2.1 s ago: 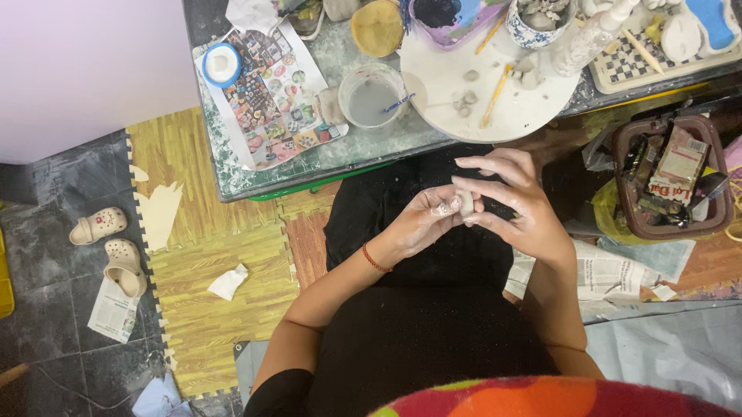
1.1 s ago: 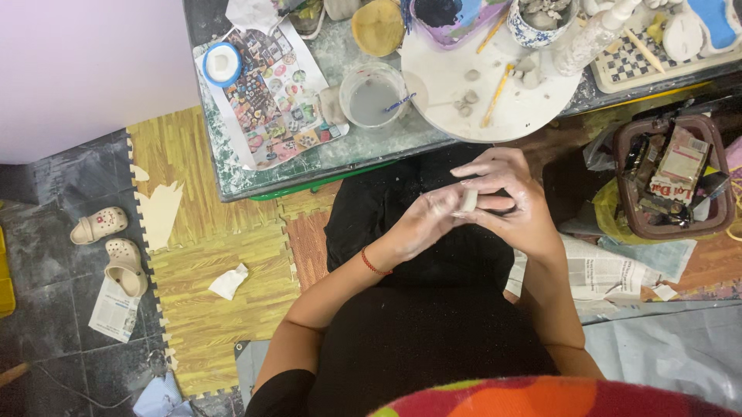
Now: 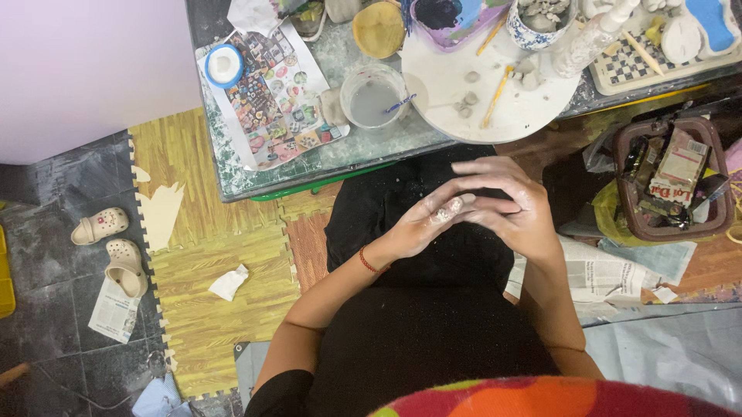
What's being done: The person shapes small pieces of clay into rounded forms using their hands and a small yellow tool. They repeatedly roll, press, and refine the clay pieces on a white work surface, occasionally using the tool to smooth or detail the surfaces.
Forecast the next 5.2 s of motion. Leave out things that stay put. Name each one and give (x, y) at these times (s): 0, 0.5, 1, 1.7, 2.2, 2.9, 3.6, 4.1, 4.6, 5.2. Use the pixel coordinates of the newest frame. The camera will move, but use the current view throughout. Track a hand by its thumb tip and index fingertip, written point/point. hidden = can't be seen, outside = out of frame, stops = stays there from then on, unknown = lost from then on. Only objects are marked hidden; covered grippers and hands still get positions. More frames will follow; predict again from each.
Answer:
oblong grey clay piece: (466, 203) (472, 210) (461, 217) (464, 221) (459, 215) (437, 212) hidden hidden hidden (442, 197)
left hand: (456, 203)/(484, 187) (461, 215)/(480, 202) (457, 231)/(464, 205) (464, 234)/(473, 215) (460, 235)/(459, 169) (424, 158)/(471, 128) (443, 188)/(469, 142) (471, 195)/(480, 128) (473, 163)/(488, 115) (380, 159)/(435, 102)
right hand: (468, 211)/(467, 185) (469, 225)/(466, 196) (467, 240)/(458, 216) (484, 209)/(460, 179) (451, 229)/(451, 212) (449, 215)/(453, 159) (456, 204)/(483, 135) (478, 197)/(511, 123) (479, 180)/(495, 117) (431, 209)/(441, 184)

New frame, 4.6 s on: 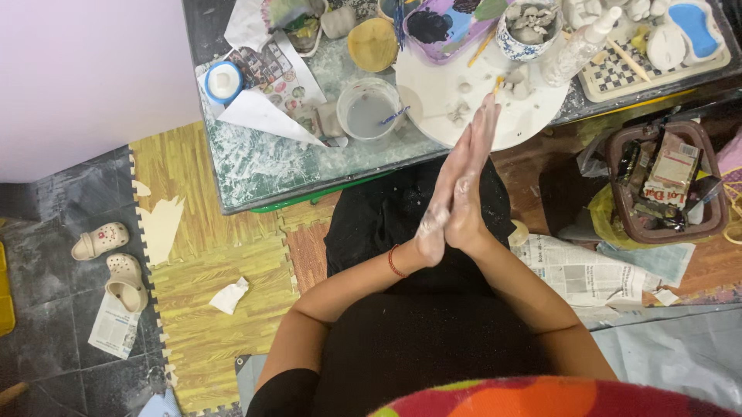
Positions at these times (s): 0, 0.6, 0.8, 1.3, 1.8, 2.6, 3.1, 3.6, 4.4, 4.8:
oblong grey clay piece: hidden (432, 201) (444, 202) (462, 218) (461, 217) (433, 173) (437, 172) (441, 172) (446, 185) (451, 186)
small grey clay ball: (465, 87) (465, 87) (465, 87) (465, 87) (465, 87) (465, 87) (465, 87) (461, 127) (466, 181) (465, 185)
left hand: (462, 168)/(475, 121) (371, 166)/(422, 110) (408, 184)/(442, 122) (463, 230)/(476, 226) (463, 231)/(475, 223) (433, 173)/(440, 167) (445, 177)/(441, 163) (447, 184)/(450, 162) (454, 196)/(448, 175) (455, 201)/(455, 179)
right hand: (468, 184)/(481, 122) (423, 214)/(432, 189) (438, 215)/(446, 194) (449, 223)/(451, 204) (447, 224)/(450, 203) (488, 127)/(487, 118) (462, 93)/(465, 76) (468, 135)/(465, 124) (469, 191)/(474, 175) (467, 195)/(472, 179)

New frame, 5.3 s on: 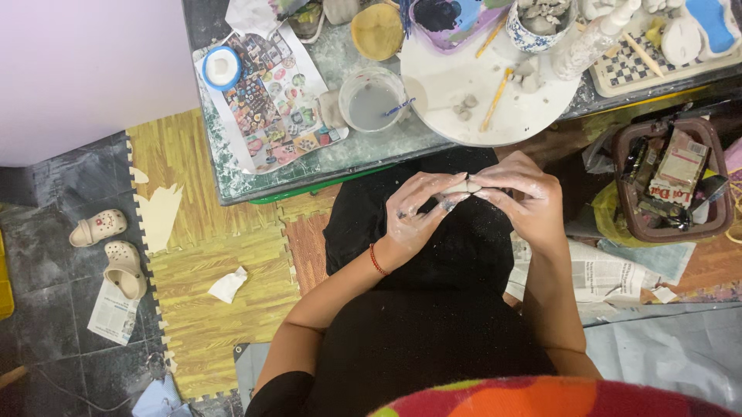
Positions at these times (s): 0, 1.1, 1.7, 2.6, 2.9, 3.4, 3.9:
oblong grey clay piece: (457, 186) (446, 127) (444, 71) stops
small grey clay ball: (473, 185) hidden (460, 66) stops
small grey clay ball: hidden (482, 99) (461, 134) hidden hidden hidden hidden
left hand: (459, 200)/(459, 177) (449, 136)/(453, 116) (451, 93)/(487, 76) (460, 153)/(525, 119) (455, 145)/(507, 109) (491, 275)/(571, 206) (449, 185)/(475, 110)
right hand: (476, 194)/(478, 177) (482, 106)/(487, 89) (464, 146)/(468, 132) (431, 254)/(449, 192) (448, 249)/(497, 184) (467, 243)/(514, 173) (507, 224)/(567, 150)

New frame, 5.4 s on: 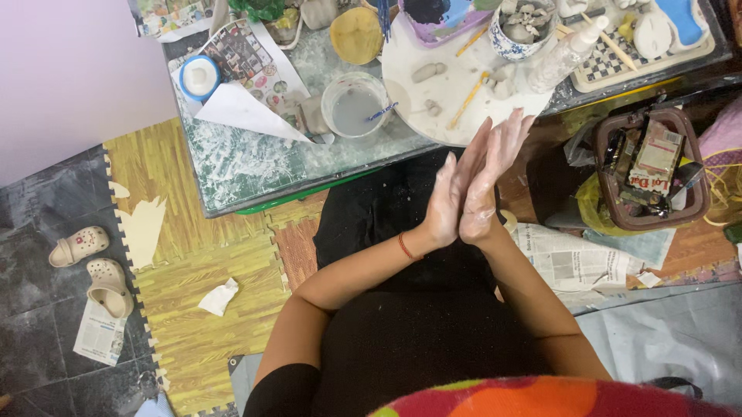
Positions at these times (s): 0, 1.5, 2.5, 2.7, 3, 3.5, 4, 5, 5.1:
oblong grey clay piece: (424, 73) (424, 73) (424, 73) (424, 73) (433, 73) (445, 73) (481, 162) (464, 175) (465, 175)
small grey clay ball: (441, 68) (441, 68) (441, 68) (441, 68) (449, 70) (462, 73) (497, 167) (480, 189) (480, 191)
small grey clay ball: hidden hidden (455, 193) (473, 188) (466, 181) (489, 168) (522, 160) (486, 182) (488, 184)
left hand: (451, 151)/(489, 124) (459, 164)/(500, 136) (413, 129)/(459, 100) (441, 122)/(437, 89) (438, 98)/(430, 57) (442, 93)/(441, 67) (471, 177)/(484, 156) (474, 205)/(480, 179) (473, 207)/(481, 181)
right hand: (481, 204)/(505, 130) (483, 202)/(529, 132) (448, 197)/(457, 183) (457, 193)/(473, 179) (458, 189)/(464, 172) (487, 174)/(494, 160) (523, 168)/(534, 152) (489, 186)/(492, 175) (491, 189)/(494, 178)

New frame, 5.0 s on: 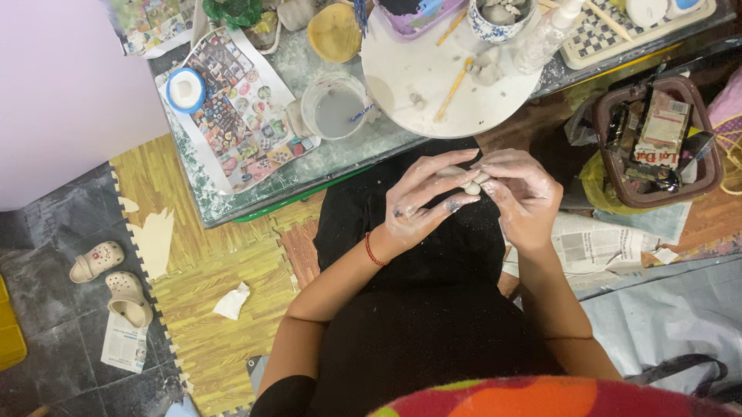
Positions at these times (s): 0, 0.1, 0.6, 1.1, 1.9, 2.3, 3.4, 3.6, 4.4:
oblong grey clay piece: (454, 174) (455, 174) (453, 171) (459, 165) (454, 168) (452, 171) (427, 139) (410, 116) (416, 94)
small grey clay ball: (472, 188) (472, 189) (468, 182) (478, 173) (471, 181) (470, 183) hidden hidden hidden
left hand: (470, 202)/(473, 176) (468, 205)/(473, 178) (462, 200)/(471, 167) (447, 175)/(450, 138) (454, 183)/(454, 159) (454, 189)/(453, 161) (422, 157)/(418, 122) (421, 143)/(414, 110) (419, 125)/(420, 91)
right hand: (484, 182)/(486, 170) (486, 185)/(488, 173) (472, 197)/(483, 168) (481, 180)/(490, 155) (458, 190)/(479, 165) (454, 187)/(477, 165) (468, 156)/(480, 135) (451, 121)/(457, 107) (437, 110)/(440, 89)

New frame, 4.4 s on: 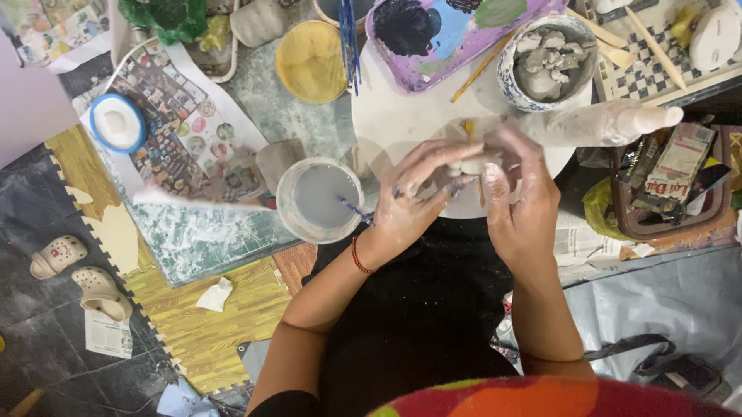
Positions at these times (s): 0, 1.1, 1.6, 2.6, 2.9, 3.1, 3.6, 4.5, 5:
oblong grey clay piece: (470, 166) hidden hidden (437, 205) (448, 204) (461, 197) (455, 205) (451, 215) (446, 217)
small grey clay ball: hidden (491, 187) (487, 201) hidden hidden hidden (438, 170) stops
small yellow brush: (477, 162) (477, 162) (477, 162) (515, 222) (423, 246) (397, 239) (458, 242) (524, 216) (537, 235)
left hand: (459, 186)/(472, 149) (450, 181)/(461, 141) (470, 215)/(478, 172) (455, 202)/(455, 173) (457, 207)/(462, 172) (463, 214)/(466, 178) (454, 225)/(457, 196) (451, 219)/(447, 199) (451, 220)/(445, 203)
right hand: (489, 167)/(498, 136) (485, 200)/(505, 182) (487, 212)/(499, 194) (507, 228)/(525, 221) (444, 249)/(457, 244) (410, 246)/(415, 234) (482, 241)/(500, 234) (551, 214)/(555, 212) (546, 226)/(553, 219)

